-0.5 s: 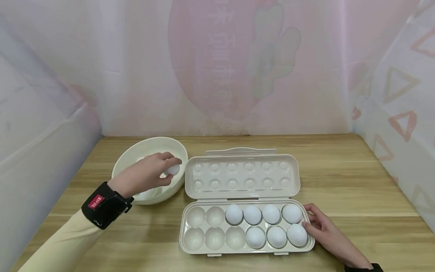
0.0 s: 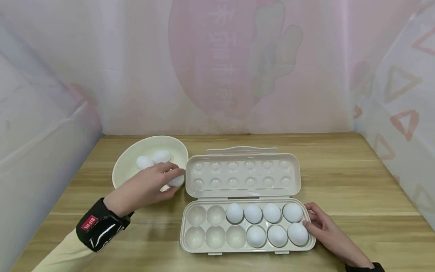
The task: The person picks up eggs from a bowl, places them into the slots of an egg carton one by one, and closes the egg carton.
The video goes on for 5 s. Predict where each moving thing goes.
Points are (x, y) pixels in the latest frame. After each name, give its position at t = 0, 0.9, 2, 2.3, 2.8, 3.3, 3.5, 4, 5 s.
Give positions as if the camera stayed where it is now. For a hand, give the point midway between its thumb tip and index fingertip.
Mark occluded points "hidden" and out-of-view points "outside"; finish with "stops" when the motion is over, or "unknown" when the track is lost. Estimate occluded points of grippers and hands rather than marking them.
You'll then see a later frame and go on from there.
white egg: (176, 179) (204, 204) (230, 232) (234, 236) (237, 236) stops
left hand: (174, 180) (201, 204) (226, 230) (228, 235) (231, 231) stops

